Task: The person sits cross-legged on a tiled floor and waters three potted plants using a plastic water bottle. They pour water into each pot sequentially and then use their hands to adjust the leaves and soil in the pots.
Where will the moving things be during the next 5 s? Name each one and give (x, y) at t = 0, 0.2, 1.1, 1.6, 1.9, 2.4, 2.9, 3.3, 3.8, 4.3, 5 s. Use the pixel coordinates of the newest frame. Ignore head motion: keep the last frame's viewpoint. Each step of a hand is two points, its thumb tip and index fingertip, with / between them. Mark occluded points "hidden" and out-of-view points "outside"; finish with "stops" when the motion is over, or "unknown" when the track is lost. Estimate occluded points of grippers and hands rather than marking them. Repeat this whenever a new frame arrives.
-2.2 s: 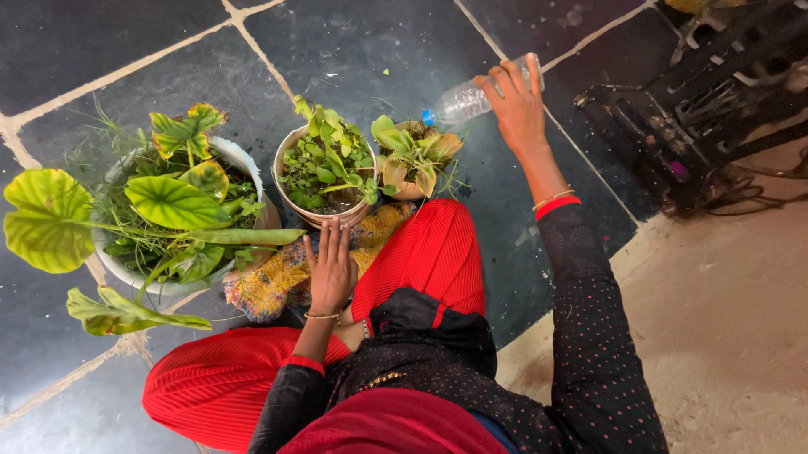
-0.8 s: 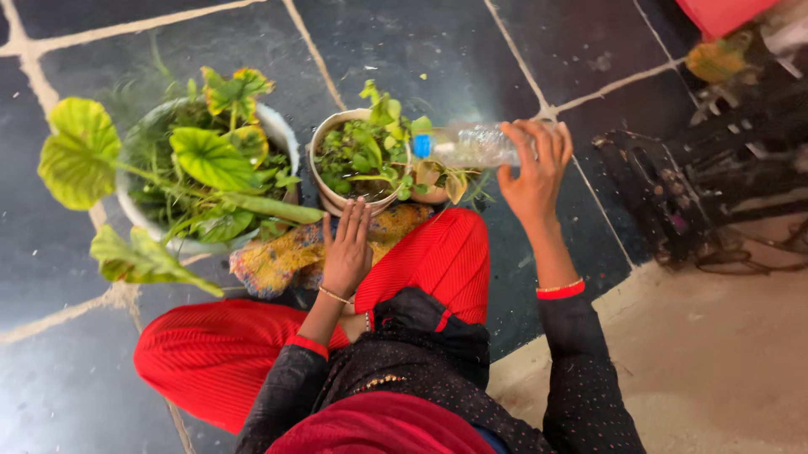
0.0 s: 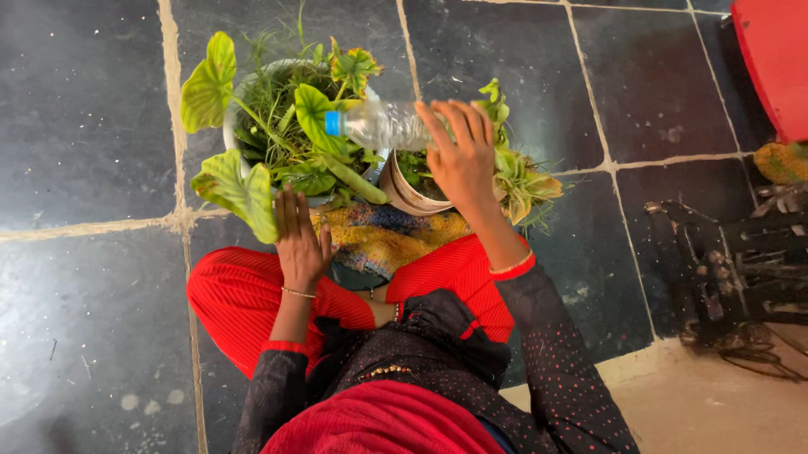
clear plastic water bottle with blue cap: (401, 126) (375, 106) (345, 82) (418, 98) (436, 99) (433, 85) (459, 169) (425, 228) (430, 229) (431, 226) (608, 179)
right hand: (436, 141)/(420, 102) (412, 111)/(378, 82) (379, 73)/(340, 54) (449, 113)/(426, 73) (458, 104)/(429, 73) (463, 98)/(441, 59) (462, 212)/(459, 172) (445, 228)/(412, 226) (452, 229)/(416, 226) (445, 233)/(414, 233) (611, 203)/(632, 169)

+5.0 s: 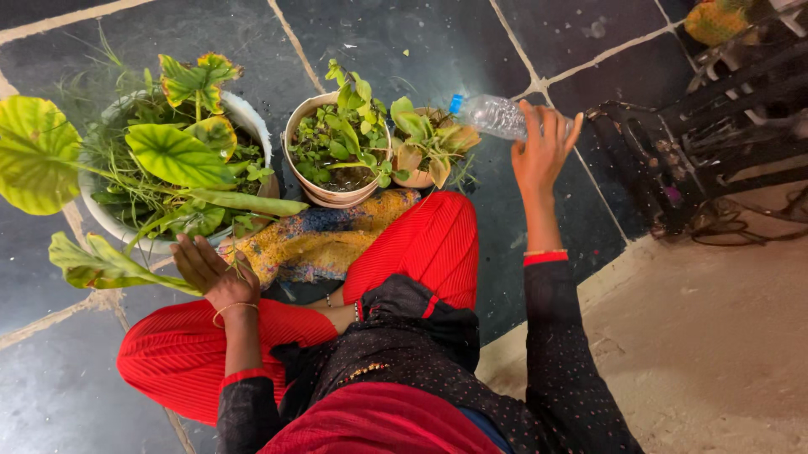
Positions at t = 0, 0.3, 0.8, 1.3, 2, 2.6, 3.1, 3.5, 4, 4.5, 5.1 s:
clear plastic water bottle with blue cap: (508, 119) (505, 101) (499, 90) (498, 87) (355, 192) (177, 165) (110, 127) (94, 113) (178, 132) (279, 224) (286, 219)
right hand: (520, 142)/(525, 102) (521, 108)/(508, 83) (512, 95)/(498, 78) (514, 104)/(509, 70) (373, 237)/(358, 173) (236, 177)/(176, 131) (147, 107)/(69, 118) (128, 100)/(60, 100) (212, 180)/(195, 105) (296, 224)/(275, 227) (303, 215)/(277, 217)

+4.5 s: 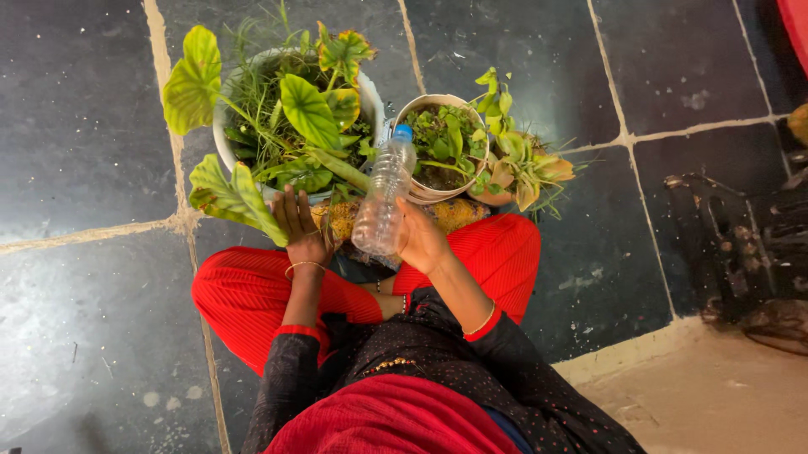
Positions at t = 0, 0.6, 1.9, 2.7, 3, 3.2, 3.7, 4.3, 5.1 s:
clear plastic water bottle with blue cap: (385, 194) (394, 191) (624, 153) (616, 142) (616, 140) (611, 139) (502, 153) (363, 116) (334, 106)
right hand: (403, 199)/(378, 196) (412, 192)/(385, 187) (633, 171)/(639, 144) (625, 151)/(616, 131) (631, 153)/(623, 130) (602, 166)/(639, 130) (508, 194)/(535, 137) (396, 121)/(362, 92) (368, 111)/(327, 83)

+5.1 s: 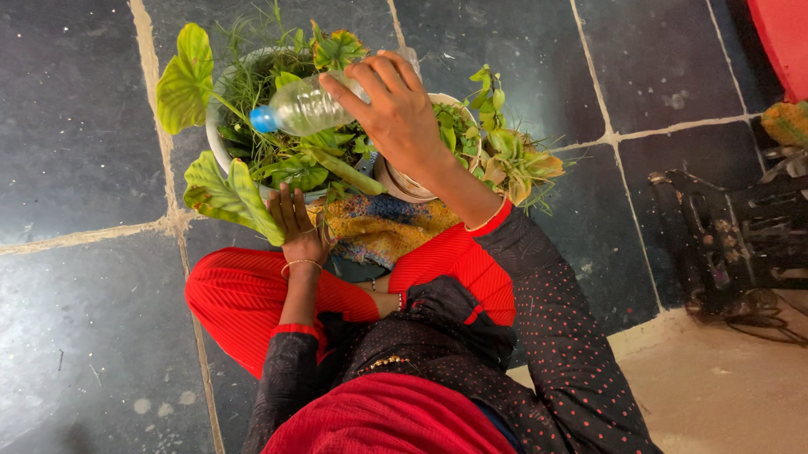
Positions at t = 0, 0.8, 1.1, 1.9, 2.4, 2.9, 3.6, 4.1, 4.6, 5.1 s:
clear plastic water bottle with blue cap: (333, 98) (411, 86) (409, 84) (404, 133) (398, 208) (404, 195) (414, 206) (527, 201) (591, 154) (589, 138)
left hand: (320, 212)/(296, 190) (318, 211)/(296, 189) (318, 211)/(296, 189) (319, 211)/(294, 188) (318, 209)/(296, 188) (318, 208)/(295, 188) (342, 228)/(322, 213) (421, 212)/(422, 177) (414, 216)/(420, 175) (409, 204)/(413, 166)
right hand: (367, 104)/(326, 75) (437, 107)/(420, 62) (437, 103)/(419, 62) (415, 179)/(418, 127) (416, 211)/(391, 207) (424, 194)/(395, 193) (422, 221)/(415, 205) (531, 228)/(550, 193) (593, 175)/(607, 140) (603, 142)/(591, 121)

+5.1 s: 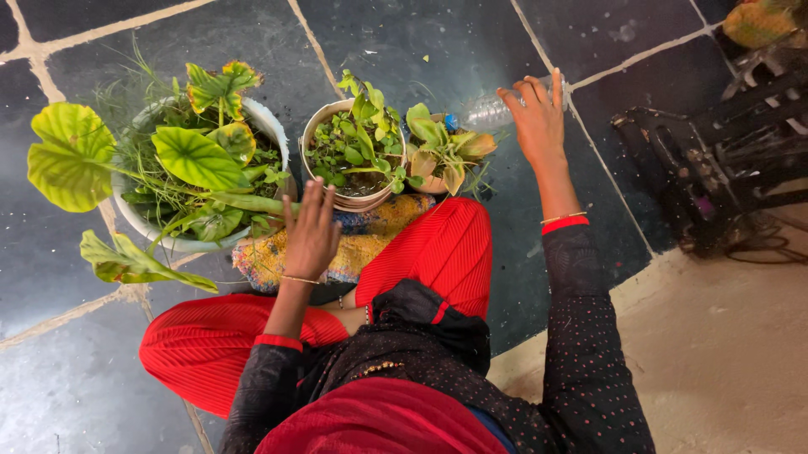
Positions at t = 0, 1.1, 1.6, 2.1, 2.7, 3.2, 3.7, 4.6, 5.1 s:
clear plastic water bottle with blue cap: (505, 107) (504, 100) (506, 98) (503, 98) (501, 99) (501, 104) (499, 118) (495, 200) (486, 211)
left hand: (337, 222)/(328, 183) (311, 202)/(295, 177) (308, 202)/(295, 181) (308, 203)/(296, 182) (308, 205)/(297, 183) (308, 206)/(299, 183) (306, 208)/(297, 185) (271, 251)/(255, 221) (204, 204)/(185, 184)
right hand: (521, 108)/(502, 90) (520, 102)/(504, 86) (528, 102)/(506, 84) (524, 102)/(503, 84) (524, 102)/(503, 85) (527, 107)/(507, 87) (523, 117)/(510, 98) (484, 194)/(518, 169) (497, 217)/(536, 201)

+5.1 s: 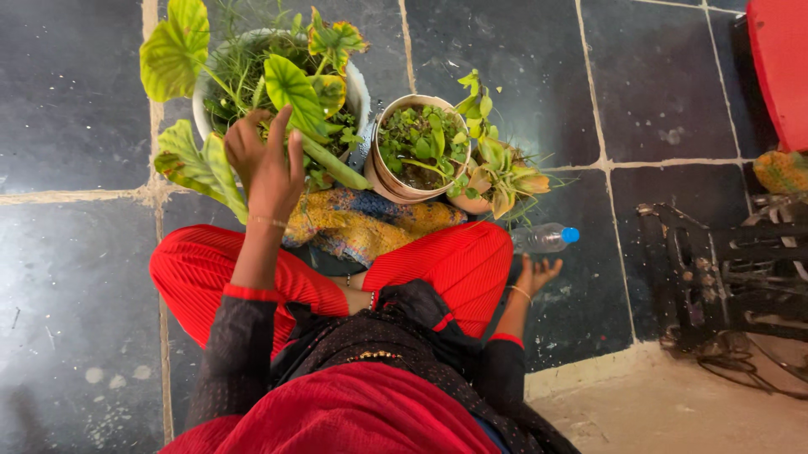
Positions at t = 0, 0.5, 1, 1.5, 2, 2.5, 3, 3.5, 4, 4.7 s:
left hand: (297, 135)/(289, 110) (248, 111)/(251, 102) (244, 112)/(235, 84) (286, 128)/(280, 124) (285, 136)/(281, 120) (281, 129)/(264, 97) (284, 107)/(282, 99) (249, 96)/(226, 58) (302, 210)/(296, 181) (276, 145)/(252, 104)
right hand: (524, 247)/(565, 245) (424, 159)/(434, 137) (306, 149)/(292, 114) (322, 148)/(301, 136) (345, 118)/(320, 91) (333, 116)/(312, 93) (335, 114)/(310, 99) (317, 181)/(316, 176) (334, 142)/(320, 114) (302, 168)/(292, 137)

